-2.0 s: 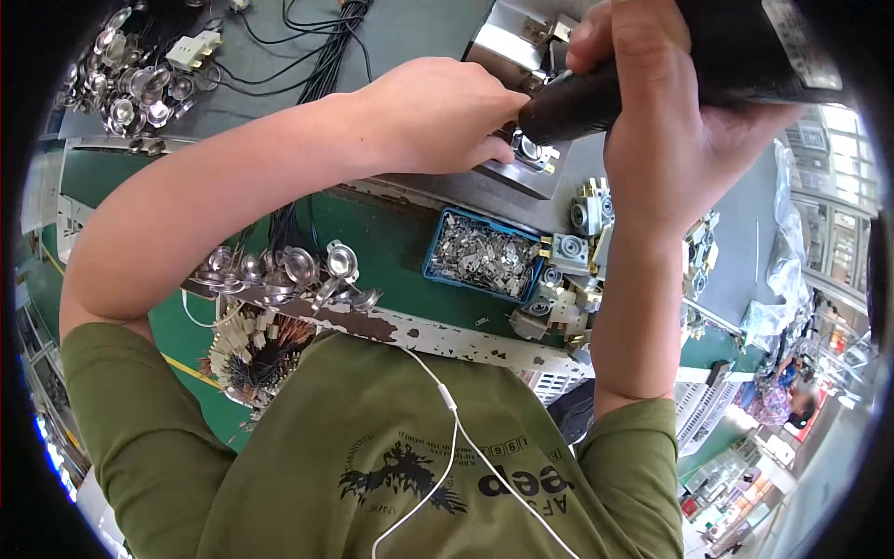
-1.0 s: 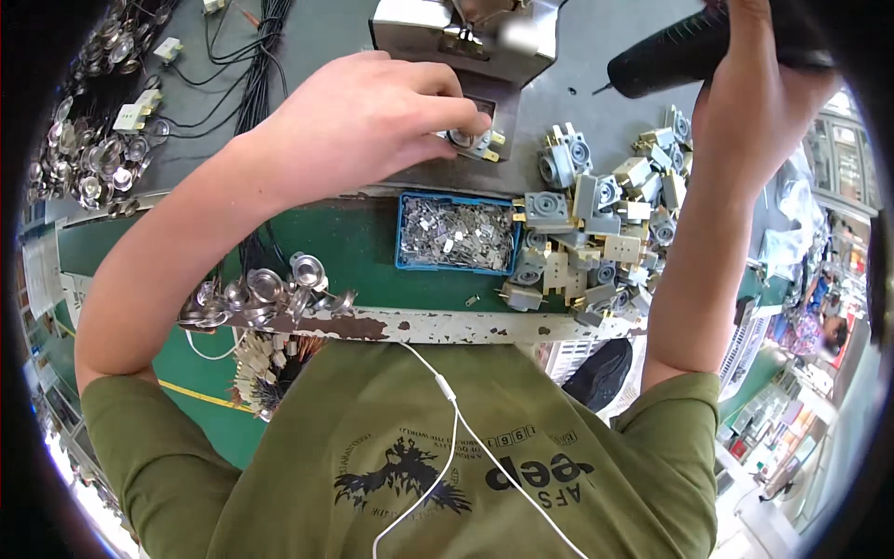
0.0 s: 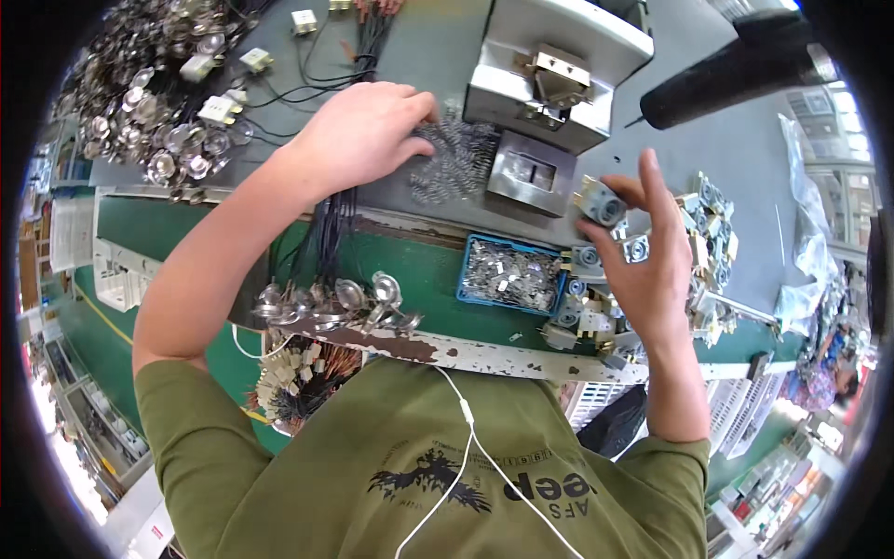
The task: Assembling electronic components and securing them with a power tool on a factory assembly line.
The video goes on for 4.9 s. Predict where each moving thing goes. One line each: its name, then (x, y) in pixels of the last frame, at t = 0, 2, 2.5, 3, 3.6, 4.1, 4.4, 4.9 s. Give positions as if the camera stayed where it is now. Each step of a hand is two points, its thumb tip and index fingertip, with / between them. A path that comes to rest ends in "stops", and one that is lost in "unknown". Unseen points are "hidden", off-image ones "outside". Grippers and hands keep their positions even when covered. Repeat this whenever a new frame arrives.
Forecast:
grey switch housing with brass terminals: (601, 203) (543, 172) stops
metal sensor disc with black lead: hidden (481, 247) (580, 265) (585, 282) (597, 228) (571, 207) (569, 198) (537, 204)
left hand: (420, 147)/(424, 119) (364, 203)/(368, 186) (499, 171)/(500, 147) (526, 179)/(531, 170) (497, 217)/(515, 206) (481, 177)/(490, 162) (496, 184)/(492, 172) (475, 214)/(484, 202)
right hand: (586, 226)/(636, 141) (471, 261)/(456, 241) (552, 244)/(549, 224) (549, 285)/(556, 243) (574, 248)/(572, 214) (582, 205)/(553, 176) (583, 194)/(554, 167) (524, 226)/(512, 218)

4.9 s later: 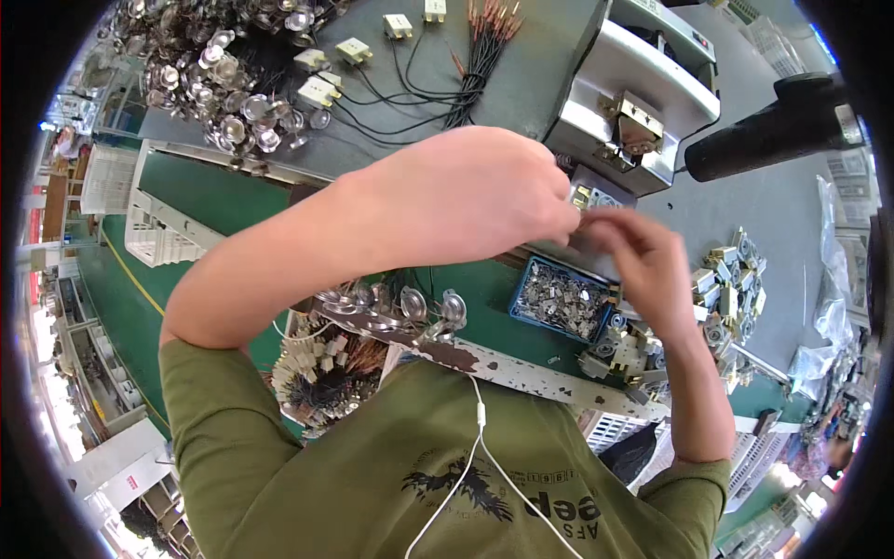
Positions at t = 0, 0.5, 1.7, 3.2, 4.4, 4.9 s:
black electric screwdriver: (775, 133) (775, 133) (775, 133) (774, 127) (754, 180) (739, 181)
metal sensor disc with black lead: (592, 232) (656, 200) (620, 198) (598, 201) stops
left hand: (538, 233)/(548, 223) (571, 221)/(574, 216) (580, 211)/(625, 186) (572, 206)/(598, 195) (574, 203)/(603, 188) (573, 203)/(594, 185)
right hand: (576, 252)/(564, 242) (677, 207)/(653, 175) (723, 242)/(725, 201) (787, 53)/(813, 68) (758, 113)/(751, 108) (743, 130)/(747, 117)

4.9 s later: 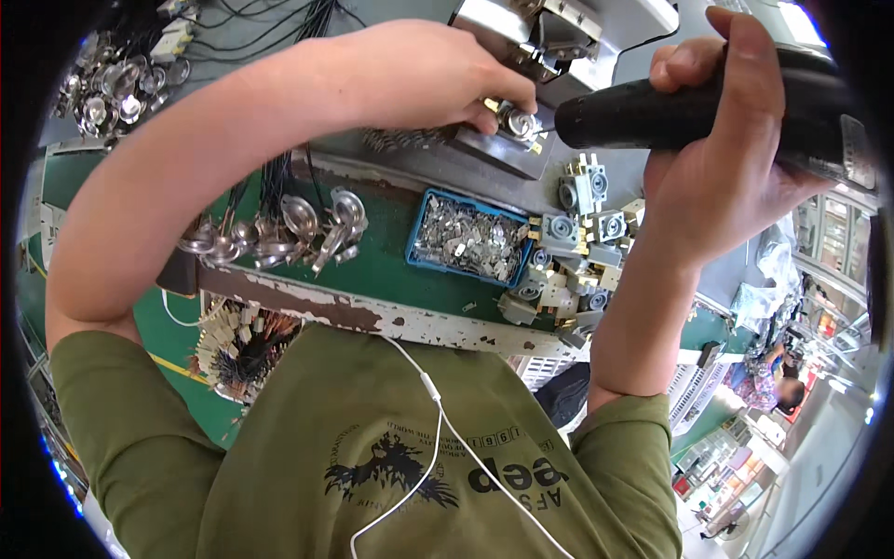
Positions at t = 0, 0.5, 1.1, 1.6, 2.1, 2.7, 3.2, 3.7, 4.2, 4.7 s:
black electric screwdriver: (712, 112) (716, 115) (751, 174) (759, 168) (760, 164) (727, 174) (758, 119) (758, 66) (734, 20) (754, 128)
left hand: (485, 130)/(512, 110) (468, 126)/(502, 113) (352, 5)/outside (360, 17)/(357, 8) (371, 10)/outside (474, 179)/(484, 166) (448, 258)/(445, 250) (464, 252)/(475, 240) (466, 224)/(478, 211) (488, 143)/(484, 126)
right hand: (733, 49)/(733, 38) (714, 27)/(708, 19) (799, 110)/(795, 76) (837, 155)/(816, 111) (810, 130)/(783, 73) (779, 213)/(772, 189) unknown

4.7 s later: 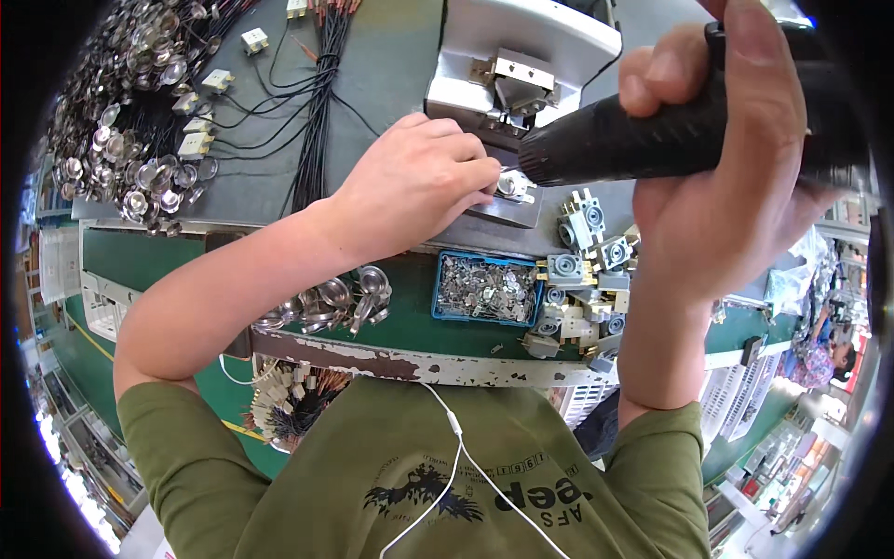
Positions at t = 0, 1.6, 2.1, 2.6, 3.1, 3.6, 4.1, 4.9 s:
black electric screwdriver: (698, 129) (690, 125) (668, 74) stops
grey switch housing with brass terminals: (513, 186) (518, 190) (258, 56) hidden hidden hidden hidden hidden
grey switch housing with brass terminals: (587, 217) (587, 217) (581, 218) (584, 215) (481, 184) (501, 174) (506, 181) (506, 181)
metal sensor disc with black lead: hidden hidden hidden hidden (372, 280) (372, 280) (376, 284) (515, 276)
left hand: (483, 198)/(476, 184) (488, 202)/(507, 172) outside (376, 123)/(380, 104) (331, 122)/(348, 96) (304, 166)/(320, 145) (273, 252)/(291, 245) (385, 202)/(408, 174)
right hand: (654, 38)/outside (691, 128)/(743, 90) (583, 237)/(588, 208) (596, 238)/(599, 201) (508, 204)/(496, 177) (521, 192)/(505, 161) (363, 305)/(345, 288) (470, 301)/(472, 268)

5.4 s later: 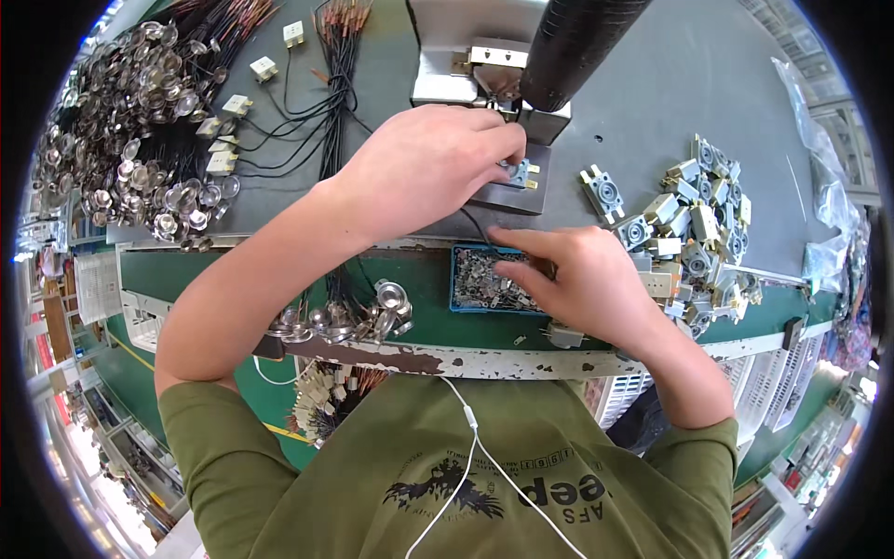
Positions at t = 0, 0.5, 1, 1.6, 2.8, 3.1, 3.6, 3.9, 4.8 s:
black electric screwdriver: (580, 35) (580, 35) (580, 35) (580, 35) (580, 35) (580, 35) (580, 35) (580, 35) (655, 14)
metal sensor disc with black lead: (542, 268) (532, 273) (564, 230) (564, 218) (574, 166) (516, 195) (505, 207) (481, 262) (509, 165)
left hand: (499, 176)/(503, 157) (491, 177)/(499, 164) (455, 225)/(458, 211) (466, 214)/(481, 203) (481, 216)/(487, 205) (443, 199)/(454, 189) (469, 219)/(440, 204) (445, 271)/(470, 242) (491, 181)/(507, 155)
right hand: (509, 268)/(503, 238) (491, 285)/(490, 256) (524, 231)/(512, 195) (548, 245)/(547, 193) (590, 179)/(560, 138) (525, 190)/(504, 175) (514, 228)/(500, 184) (538, 212)/(542, 153) unknown

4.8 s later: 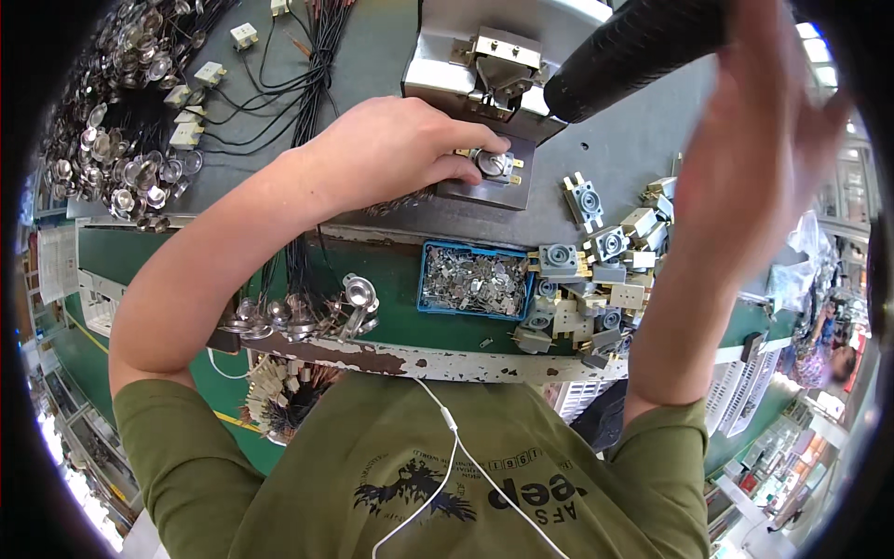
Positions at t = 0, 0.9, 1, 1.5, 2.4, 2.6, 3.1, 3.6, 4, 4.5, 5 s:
black electric screwdriver: (670, 35) (694, 24) (687, 16) (659, 8) (658, 89) (652, 96) (674, 138) (723, 85) (703, 44) (693, 29) outside
left hand: (472, 177)/(491, 151) (465, 178)/(498, 153) (467, 179)/(501, 154) (467, 178)/(503, 149) (476, 173)/(497, 145) (474, 172)/(494, 145) (471, 182)/(497, 152) (461, 290)/(461, 281) (462, 288)/(471, 279) (472, 291)/(470, 281) (470, 297)/(481, 288)

